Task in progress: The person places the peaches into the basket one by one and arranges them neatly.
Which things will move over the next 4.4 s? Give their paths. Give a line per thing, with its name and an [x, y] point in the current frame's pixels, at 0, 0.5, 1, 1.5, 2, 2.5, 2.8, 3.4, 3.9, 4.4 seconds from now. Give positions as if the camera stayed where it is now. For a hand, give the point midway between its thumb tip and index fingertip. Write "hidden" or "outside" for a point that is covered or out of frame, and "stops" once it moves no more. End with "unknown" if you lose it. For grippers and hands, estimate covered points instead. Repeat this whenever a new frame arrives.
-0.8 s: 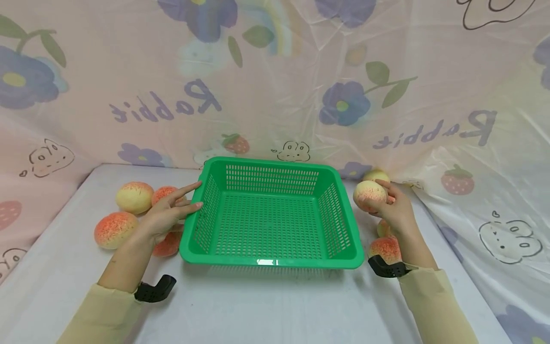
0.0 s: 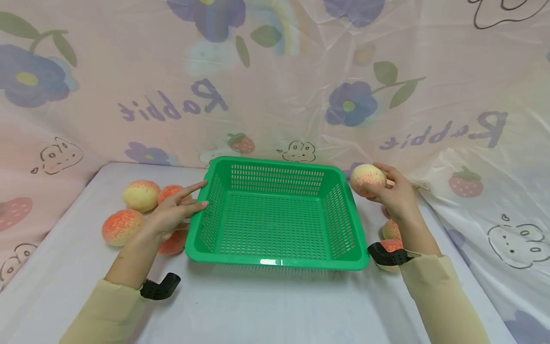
pale yellow peach with pink speckles: [368, 181] [349, 175] [332, 175] [318, 183] [311, 190] [308, 198] stops
right hand: [372, 171] [352, 167] [335, 168] [319, 176] [313, 183] [309, 192] [310, 192] [316, 184] [328, 179] [349, 184]

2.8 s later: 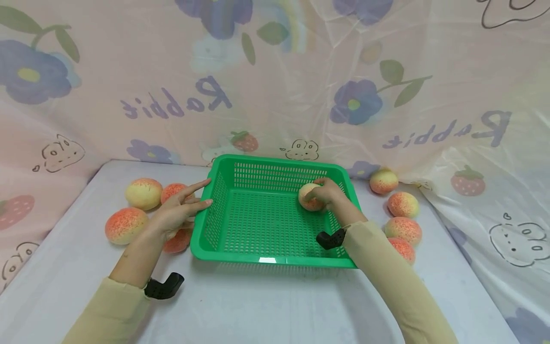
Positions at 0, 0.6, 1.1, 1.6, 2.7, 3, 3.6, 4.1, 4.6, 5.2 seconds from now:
red-topped yellow peach: [401, 252] [401, 252] [401, 252] [401, 252] [401, 252] [401, 252] [397, 248] [398, 249] [398, 228] [374, 196]
right hand: [313, 191] [320, 183] [332, 177] [354, 183] [407, 224] [413, 233] [403, 245] [404, 246] [406, 226] [382, 193]

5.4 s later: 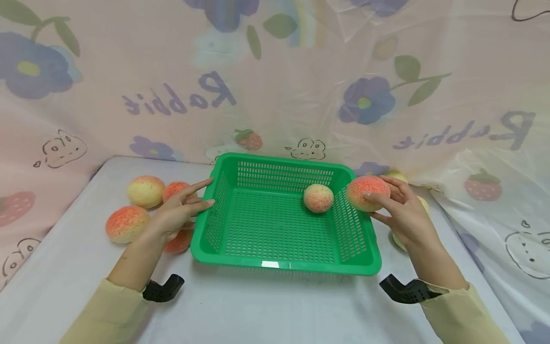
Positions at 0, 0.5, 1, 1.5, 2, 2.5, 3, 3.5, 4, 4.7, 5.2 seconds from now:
red-topped yellow peach: [368, 193] [337, 181] [314, 178] [304, 180] [292, 186] [285, 189] [283, 194] stops
right hand: [376, 184] [343, 171] [319, 168] [309, 171] [295, 177] [288, 182] [284, 186] [292, 187] [302, 179] [341, 179] [361, 187]

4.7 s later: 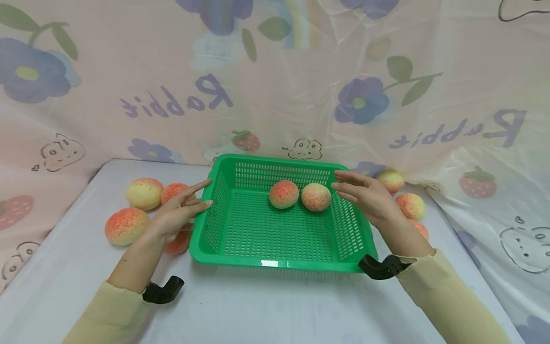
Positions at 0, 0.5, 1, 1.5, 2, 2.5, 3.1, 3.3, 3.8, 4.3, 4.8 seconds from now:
pink and yellow speckled peach: [417, 231] [417, 231] [417, 231] [417, 231] [417, 231] [407, 232] [407, 233] [407, 231] [401, 211] [382, 195] [355, 185]
right hand: [337, 178] [357, 186] [387, 201] [412, 206] [420, 211] [418, 219] [413, 226] [412, 223] [405, 203] [386, 183] [354, 171]

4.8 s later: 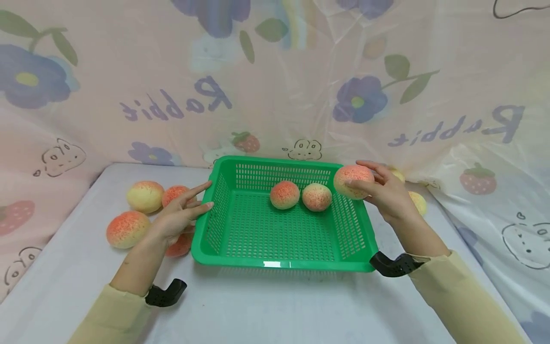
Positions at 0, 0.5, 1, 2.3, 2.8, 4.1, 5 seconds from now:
pink and yellow speckled peach: [354, 182] [310, 173] [278, 175] [239, 191] [239, 193] stops
right hand: [354, 170] [311, 163] [277, 165] [236, 183] [237, 187] [291, 161] [358, 163]

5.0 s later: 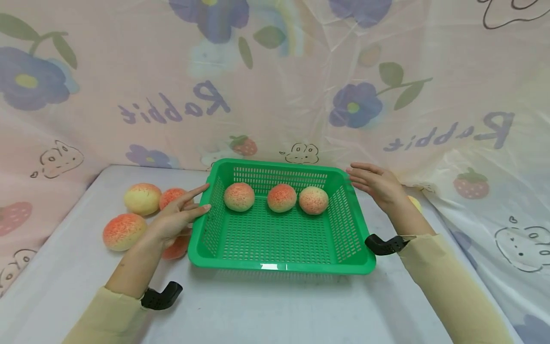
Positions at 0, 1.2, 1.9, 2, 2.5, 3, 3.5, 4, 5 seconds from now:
yellow peach with orange blush: [414, 204] [414, 204] [414, 204] [414, 204] [403, 209] [403, 210] [398, 200] [383, 191] [349, 171]
right hand: [353, 166] [399, 184] [409, 188] [409, 190] [411, 194] [408, 201] [400, 189] [387, 180] [355, 157]

